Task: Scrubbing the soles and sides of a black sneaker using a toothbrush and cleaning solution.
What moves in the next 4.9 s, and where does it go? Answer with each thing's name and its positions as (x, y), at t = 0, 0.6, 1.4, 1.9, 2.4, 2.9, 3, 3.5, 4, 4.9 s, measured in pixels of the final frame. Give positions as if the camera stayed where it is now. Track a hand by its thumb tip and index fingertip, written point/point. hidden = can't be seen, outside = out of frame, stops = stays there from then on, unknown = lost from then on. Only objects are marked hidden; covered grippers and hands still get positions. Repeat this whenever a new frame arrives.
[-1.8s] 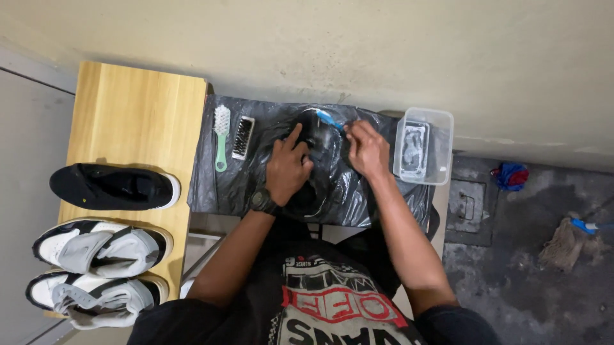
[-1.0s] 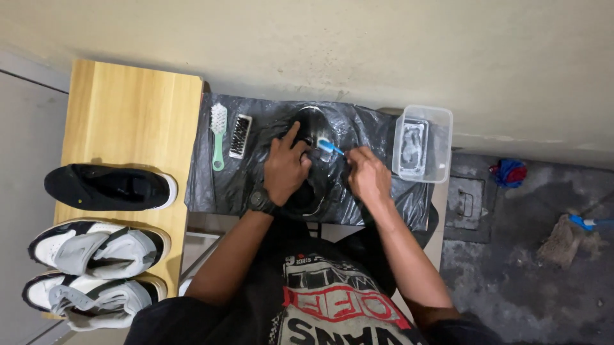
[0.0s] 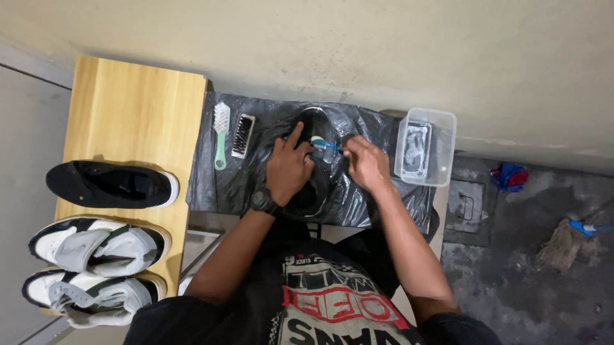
blue toothbrush: (336, 147) (334, 133) (334, 116) (343, 153) (338, 191) (344, 169) (345, 155) (341, 156) (333, 204) (334, 199)
right hand: (345, 153)/(345, 155) (342, 137)/(341, 142) (342, 125)/(341, 126) (350, 165)/(347, 166) (350, 205)/(347, 205) (354, 182)/(349, 179) (355, 169)/(350, 166) (351, 171)/(345, 167) (342, 218)/(338, 214) (341, 214)/(339, 211)

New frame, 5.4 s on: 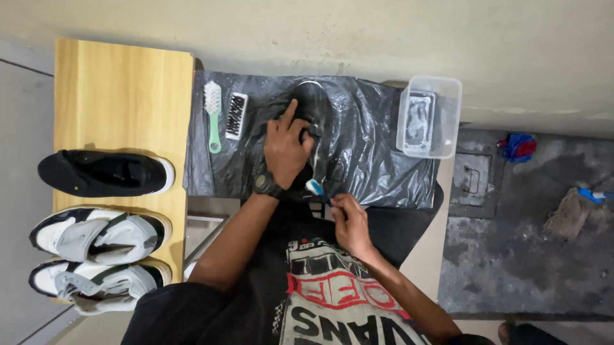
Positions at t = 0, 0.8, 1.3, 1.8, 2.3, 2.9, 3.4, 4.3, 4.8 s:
blue toothbrush: (326, 197) (332, 169) (336, 188) (342, 146) (337, 167) (334, 181) (338, 156) (334, 175) (333, 162)
left hand: (300, 132)/(305, 129) (301, 132)/(304, 128) (316, 119)/(316, 104) (324, 86)/(324, 92) (326, 92)/(325, 97) (329, 100)/(323, 93) (326, 99)/(323, 90) stops
right hand: (334, 206)/(334, 206) (341, 180)/(339, 177) (344, 201)/(341, 197) (351, 159)/(348, 161) (348, 180)/(345, 181) (343, 193)/(342, 193) (348, 168)/(345, 168) (343, 188)/(336, 183) (345, 176)/(336, 172)

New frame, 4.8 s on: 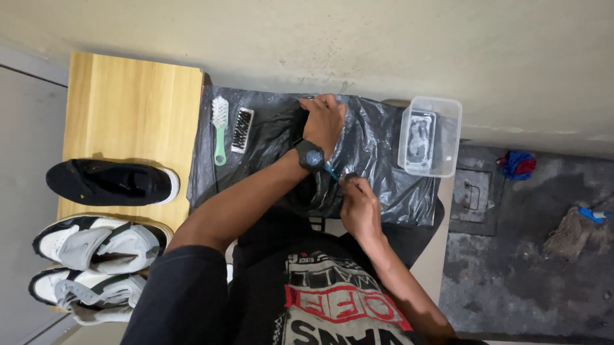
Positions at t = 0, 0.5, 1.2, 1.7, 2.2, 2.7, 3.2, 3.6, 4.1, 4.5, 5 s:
black sneaker with white sole: (313, 154) (311, 153) (312, 155) (308, 154) (309, 152) (310, 149) (327, 150) (329, 152) stops
blue toothbrush: (336, 176) (339, 182) (344, 147) (388, 173) (429, 145) (425, 138) (429, 142) (354, 172) (342, 170) (349, 171) (369, 153)
left hand: (326, 118)/(328, 106) (328, 115)/(327, 107) (325, 115)/(327, 111) (324, 125)/(321, 101) (307, 178)/(284, 157) (299, 172)/(287, 150) (315, 182)/(316, 162) (317, 185)/(321, 169) stops
right hand: (347, 191)/(338, 187) (352, 197)/(344, 190) (354, 162)/(345, 152) (398, 191)/(391, 182) (439, 167)/(431, 156) (437, 158)/(425, 154) (433, 163)/(430, 151) (363, 191)/(360, 181) (356, 185)/(349, 178) (358, 184)/(354, 178) (380, 167)/(378, 163)

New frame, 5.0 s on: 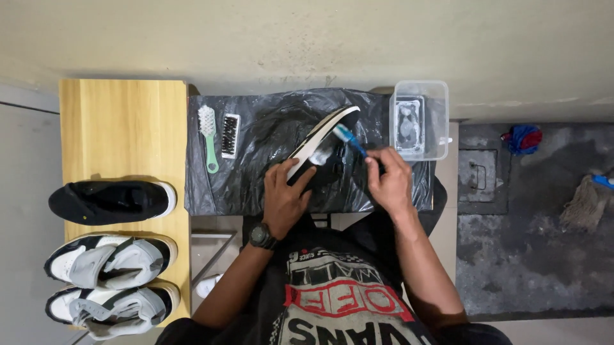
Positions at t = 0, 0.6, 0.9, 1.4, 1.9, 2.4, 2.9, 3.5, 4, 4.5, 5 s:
black sneaker with white sole: (320, 150) (318, 149) (318, 148) (319, 150) (319, 149) (320, 150) (319, 149) (317, 153) (315, 156) (313, 157) (301, 150)
blue toothbrush: (357, 146) (336, 163) (335, 158) (360, 125) (321, 164) (356, 129) (352, 137) (367, 123) (339, 153) (319, 170) (395, 147)
left hand: (308, 185)/(313, 169) (307, 183)/(310, 170) (306, 185)/(308, 171) (307, 184)/(309, 173) (307, 186)/(309, 173) (308, 184)/(309, 173) (305, 185)/(308, 172) (311, 195)/(295, 167) (300, 197)/(269, 166) (297, 189)/(259, 157) (261, 157)/(263, 128)
right hand: (370, 158)/(367, 155) (359, 168)/(351, 175) (358, 165)/(347, 169) (371, 140)/(366, 143) (345, 168)/(336, 172) (366, 145)/(361, 149) (361, 154)/(357, 158) (372, 141)/(369, 142) (349, 168)/(342, 165) (332, 187)/(324, 185) (399, 168)/(398, 160)

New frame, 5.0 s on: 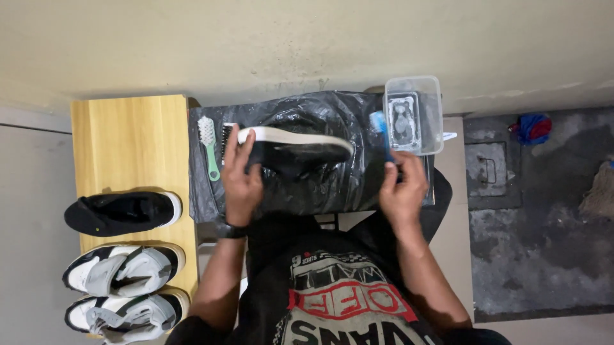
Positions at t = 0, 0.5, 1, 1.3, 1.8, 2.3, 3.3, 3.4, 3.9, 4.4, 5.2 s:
black sneaker with white sole: (293, 151) (293, 173) (295, 167) (288, 167) (285, 164) (293, 159) stops
blue toothbrush: (386, 142) (417, 114) (418, 112) (402, 114) (417, 123) (413, 125) (326, 154) (331, 147) (308, 195) (326, 151) (319, 170)
left hand: (255, 161)/(253, 132) (286, 133)/(300, 123) (297, 124)/(313, 103) (284, 121)/(284, 96) (284, 191)/(252, 157) (281, 205)/(268, 167) (282, 201)/(278, 173) stops
right hand: (391, 162)/(389, 155) (424, 131)/(417, 128) (418, 129)/(413, 128) (406, 128)/(402, 124) (425, 145)/(417, 136) (424, 147)/(415, 136) (343, 174)/(331, 160) (346, 167)/(334, 154) (320, 209)/(310, 201) (341, 174)/(328, 156) (336, 195)/(322, 175)

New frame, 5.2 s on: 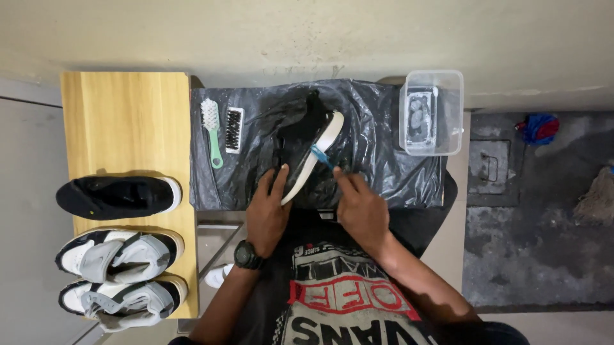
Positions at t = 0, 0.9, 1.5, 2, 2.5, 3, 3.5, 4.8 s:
black sneaker with white sole: (303, 148) (299, 148) (292, 162) (304, 160) (307, 158) (317, 157) (326, 159) (325, 143)
blue toothbrush: (330, 165) (319, 172) (336, 166) (333, 177) (339, 183) (370, 167) (357, 166) (381, 142)
left hand: (286, 194)/(285, 162) (291, 191)/(266, 163) (305, 191)/(274, 166) (321, 178)/(304, 152) (331, 185)/(310, 158) (349, 185)/(333, 148) (357, 186)/(351, 150) (354, 172)/(342, 128)
right hand: (347, 192)/(333, 170) (335, 194)/(321, 178) (344, 183)/(338, 174) (343, 189)/(337, 181) (351, 189)/(340, 182) (377, 172)/(374, 167) (396, 165)/(371, 165) (423, 142)/(398, 147)

